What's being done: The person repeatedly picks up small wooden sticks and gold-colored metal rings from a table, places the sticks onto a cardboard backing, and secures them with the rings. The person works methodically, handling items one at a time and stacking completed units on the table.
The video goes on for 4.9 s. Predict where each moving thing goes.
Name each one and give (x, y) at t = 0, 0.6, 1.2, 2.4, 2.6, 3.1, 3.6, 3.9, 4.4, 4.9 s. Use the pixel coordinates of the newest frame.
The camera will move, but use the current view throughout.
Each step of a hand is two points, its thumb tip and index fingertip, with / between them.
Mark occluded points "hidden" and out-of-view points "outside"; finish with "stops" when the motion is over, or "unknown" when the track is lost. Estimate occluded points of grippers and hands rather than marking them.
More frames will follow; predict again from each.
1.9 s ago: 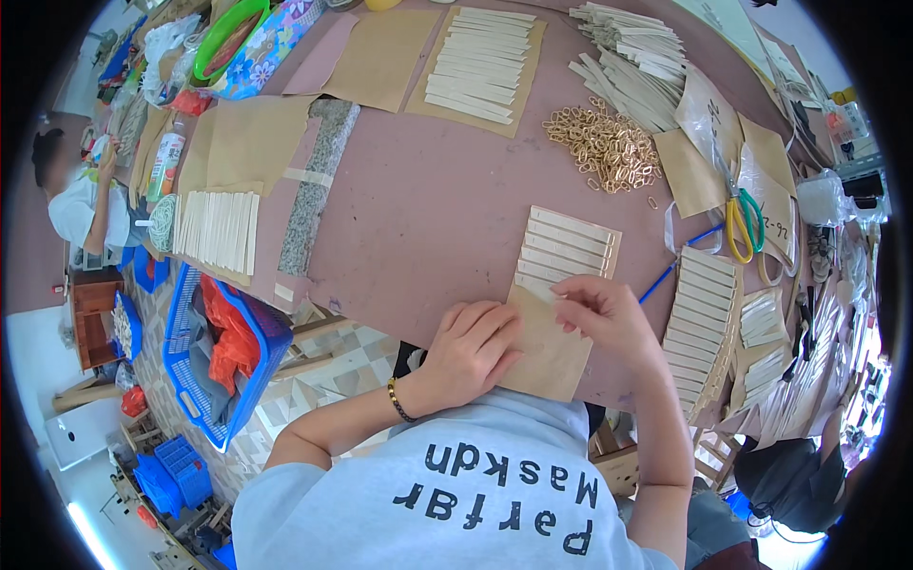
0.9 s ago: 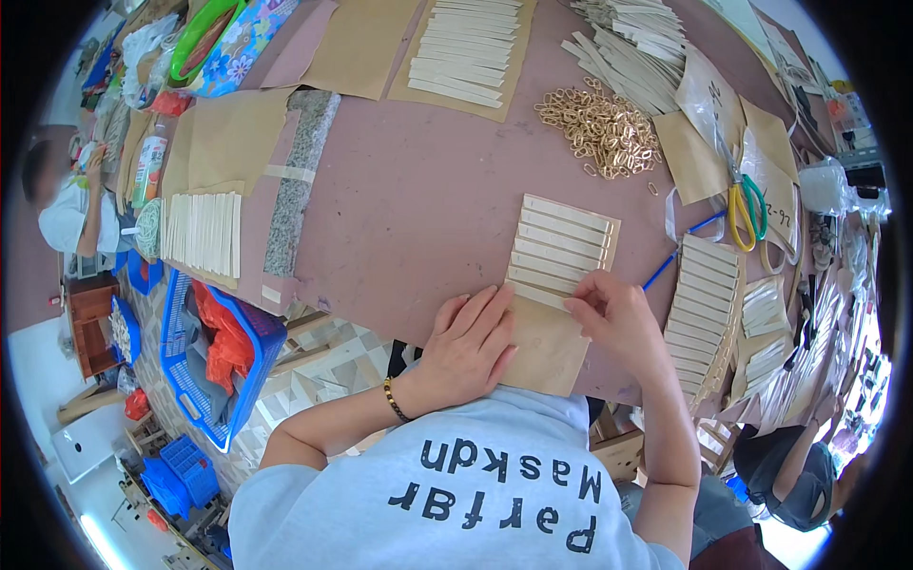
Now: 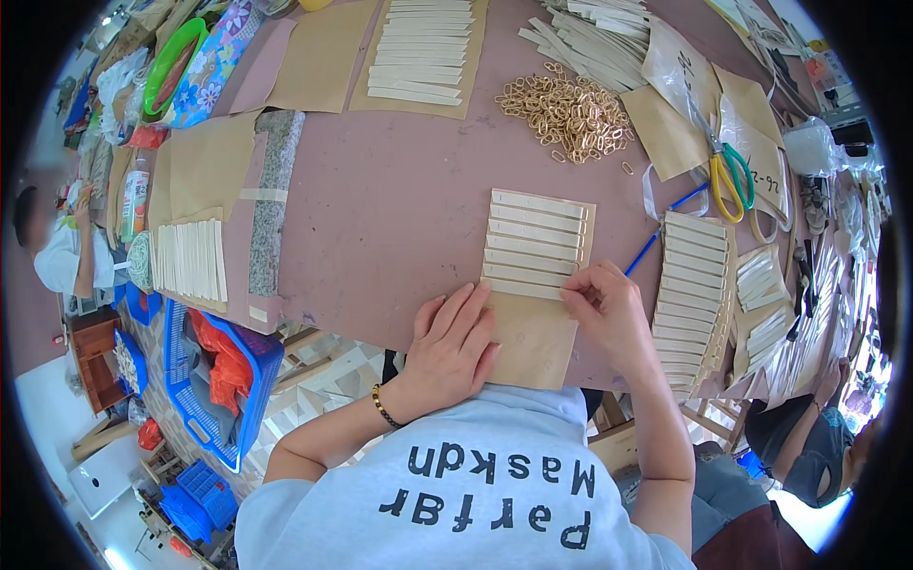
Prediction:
brown paper sheet with loose strips: (762, 313) (762, 313) (762, 313) (761, 319) (754, 308) (750, 308) (748, 304) (757, 312) (660, 242) (347, 207)
left hand: (491, 350)/(489, 317) (498, 350)/(497, 303) (547, 340)/(546, 271) (744, 277)/(745, 255) (739, 250)/(738, 235) (732, 245)/(726, 237) (743, 252)/(744, 245) (754, 258)/(756, 247) (603, 179)/(614, 158) (310, 140)/(321, 127)
right hand: (570, 295)/(570, 290) (573, 293)/(578, 278) (567, 305)/(567, 270) (757, 368)/(758, 364) (757, 363)/(757, 360) (757, 368)/(757, 365) (741, 351)/(760, 360) (755, 361)/(771, 368) (707, 311)/(758, 280) (384, 307)/(408, 244)

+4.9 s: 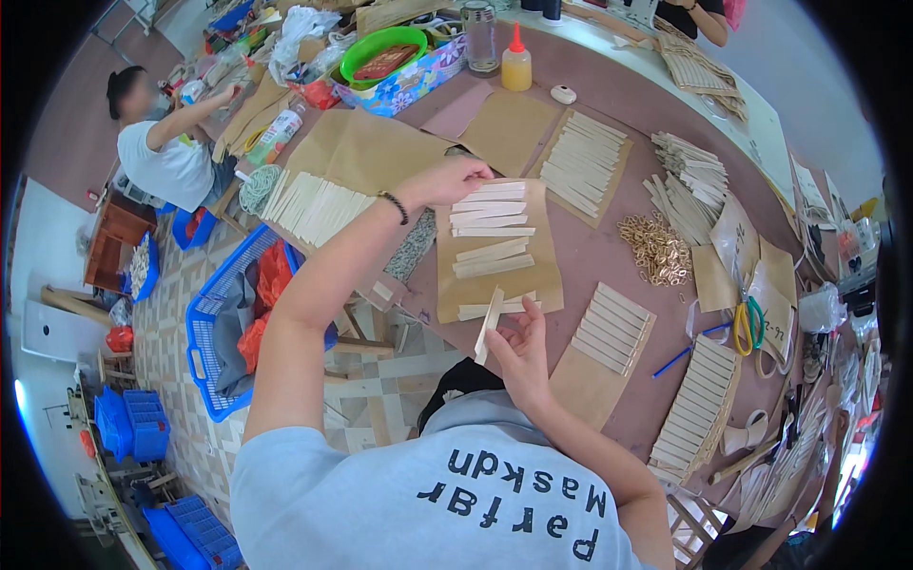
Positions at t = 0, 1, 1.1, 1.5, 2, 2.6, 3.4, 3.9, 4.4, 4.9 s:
cream strip: hidden (538, 356) (544, 335) (579, 313) (625, 308) (660, 311) (640, 312) (635, 312) (631, 313) (624, 325)
cream strip: (489, 323) (556, 365) (568, 353) (590, 333) (651, 329) (672, 318) (650, 327) (644, 325) (640, 319) (632, 325)
gold metal ring: hidden hidden hidden hidden hidden hidden (627, 294) (626, 300) (624, 304) (611, 322)
left hand: (480, 188)/(489, 183) (531, 341)/(544, 333) (535, 343)/(545, 336) (577, 348)/(583, 340) (608, 337)/(611, 337) (628, 276)/(627, 269) (622, 299)/(623, 292) (619, 305)/(621, 298) (613, 307)/(617, 303) (600, 323)/(603, 317)
right hand: (492, 332)/(525, 296) (564, 358)/(556, 346) (583, 349)/(567, 340) (596, 327)/(583, 314) (638, 325)/(638, 324) (658, 311)/(658, 306) (638, 324)/(643, 326) (633, 323)/(639, 323) (628, 319)/(635, 317) (620, 332)/(624, 323)

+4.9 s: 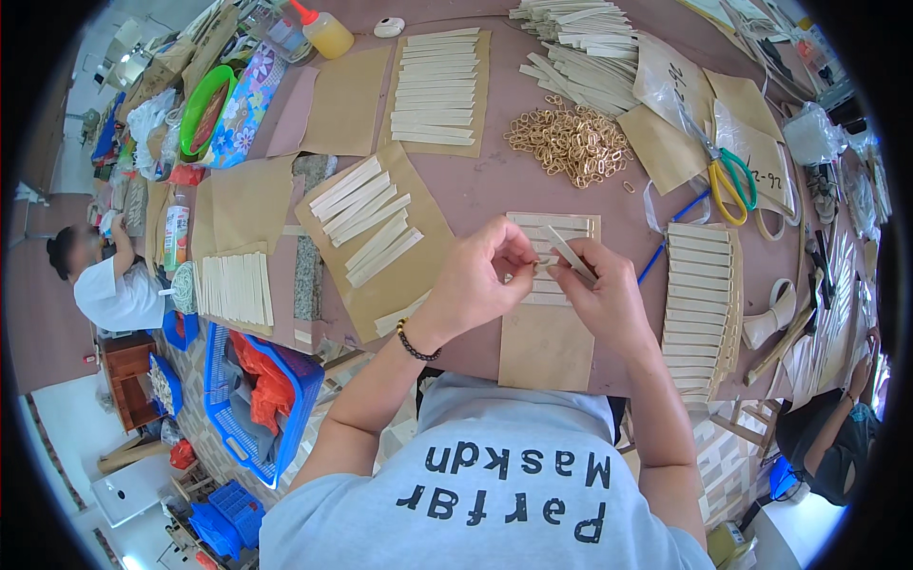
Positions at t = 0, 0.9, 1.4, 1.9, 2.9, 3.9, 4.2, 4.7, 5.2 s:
cream strip: (555, 264) (554, 270) (555, 263) (514, 301) (528, 313) (540, 311) stops
cream strip: (571, 254) (594, 265) (609, 272) (578, 282) (582, 295) (604, 288) (598, 266) (560, 254) (548, 261)
gold metal ring: (541, 262) (564, 258) (578, 256) hidden hidden hidden (587, 311) hidden hidden
gold metal ring: hidden hidden hidden hidden hidden hidden (557, 166) (537, 237) (530, 250)
left hand: (528, 269)/(527, 262) (516, 270)/(510, 256) (536, 294)/(543, 280) (528, 371)/(526, 340) (517, 371)/(515, 344) (534, 300)/(530, 282) (556, 172)/(547, 169) (530, 244)/(528, 240) (527, 260)/(522, 253)
right hand: (557, 270)/(560, 254) (619, 251)/(609, 260) (578, 270)/(574, 260) (555, 298)/(554, 302) (570, 316)/(577, 314) (590, 298)/(605, 286) (600, 278)/(596, 278) (567, 268)/(571, 259) (559, 274)/(563, 270)

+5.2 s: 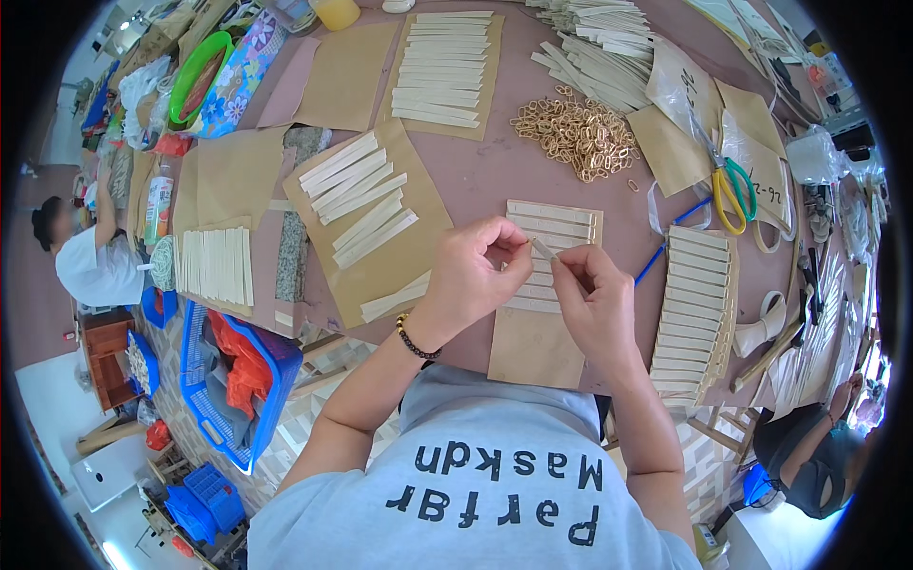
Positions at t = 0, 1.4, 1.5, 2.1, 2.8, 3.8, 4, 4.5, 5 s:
cream strip: (548, 254) (548, 263) (549, 263) (546, 272) (545, 277) (527, 307) (523, 320) (524, 319) (537, 321)
gold metal ring: (531, 241) (545, 257) (545, 257) (536, 271) (538, 275) hidden hidden hidden hidden
left hand: (527, 252)/(522, 244) (535, 269)/(532, 263) (534, 267)/(531, 262) (526, 278)/(524, 271) (531, 285)/(506, 280) (506, 370)/(509, 341) stops
right hand: (558, 268)/(563, 264) (554, 270)/(560, 266) (554, 270)/(560, 266) (556, 281)/(559, 267) (557, 284)/(557, 266) (552, 317)/(547, 311) (543, 326)/(543, 327) (541, 319)/(543, 324) (579, 323)/(585, 322)

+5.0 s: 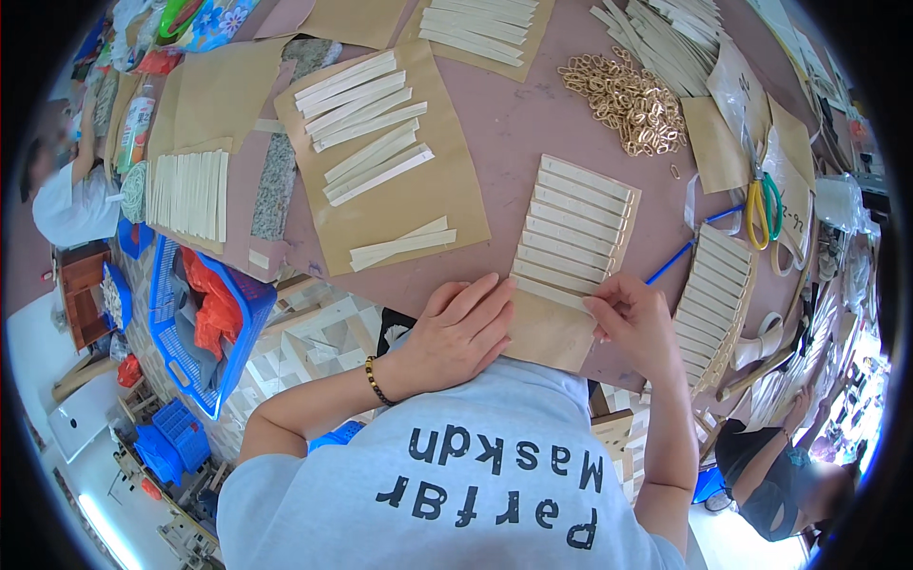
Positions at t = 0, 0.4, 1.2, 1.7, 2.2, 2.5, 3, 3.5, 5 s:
cream strip: hidden hidden (381, 250) (491, 236) (542, 244) (574, 274) (602, 230) (606, 219) (576, 232)
cream strip: hidden hidden (381, 250) (499, 243) (549, 249) (681, 213) (653, 261) (636, 260) (611, 267)
gold metal ring: hidden hidden hidden hidden hidden hidden (599, 115) (582, 177) (576, 224)
left hand: (498, 342)/(506, 311) (497, 341)/(506, 309) (496, 343)/(500, 323) (475, 253)/(458, 204) (532, 264)/(541, 208) (550, 264)/(564, 214) (598, 122)/(591, 106) (580, 179)/(567, 180) (563, 237)/(566, 234)
right hand: (592, 302)/(597, 302) (592, 298)/(600, 296) (415, 250)/(412, 238) (493, 251)/(502, 235) (562, 260)/(570, 238) (657, 230)/(651, 211) (605, 242)/(601, 239) (608, 233)/(615, 230) (582, 244)/(589, 240)

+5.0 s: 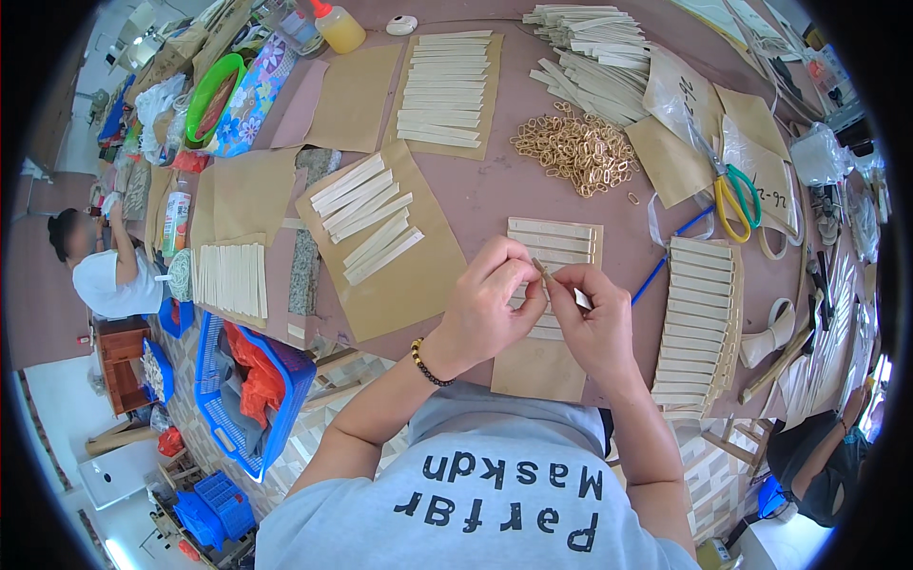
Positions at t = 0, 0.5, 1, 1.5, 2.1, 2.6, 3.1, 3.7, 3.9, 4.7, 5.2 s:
cardboard backing with aligned strips: (548, 311) (548, 311) (548, 311) (548, 311) (548, 311) (548, 311) (559, 280) stops
cream strip: (545, 276) (546, 287) (537, 303) (541, 302) (567, 280) (598, 271) (561, 295) (526, 320) (526, 320) (539, 319) (551, 322)
cream strip: (582, 299) (584, 300) (573, 307) (577, 305) (594, 299) (590, 316) (611, 323) (559, 313) (560, 312) (591, 314) (599, 301)
gold metal ring: (541, 269) (534, 286) (528, 301) (537, 301) hidden hidden hidden hidden hidden hidden (583, 328)
left hand: (535, 283)/(532, 279) (526, 295)/(522, 292) (516, 311)/(512, 306) (530, 314)/(524, 290) (520, 300)/(517, 279) (536, 350)/(537, 320) (531, 330)/(534, 310) (508, 365)/(507, 340) (509, 365)/(508, 340) (506, 364)/(507, 340) (532, 295)/(525, 281)
right hand: (552, 285)/(558, 281) (552, 295)/(558, 284) (548, 309)/(545, 298) (554, 309)/(552, 300) (575, 278)/(561, 279) (596, 281)/(579, 274) (581, 302)/(576, 303) (536, 320)/(540, 324) (537, 321)/(541, 325) (572, 324)/(583, 322) (589, 307)/(607, 301)

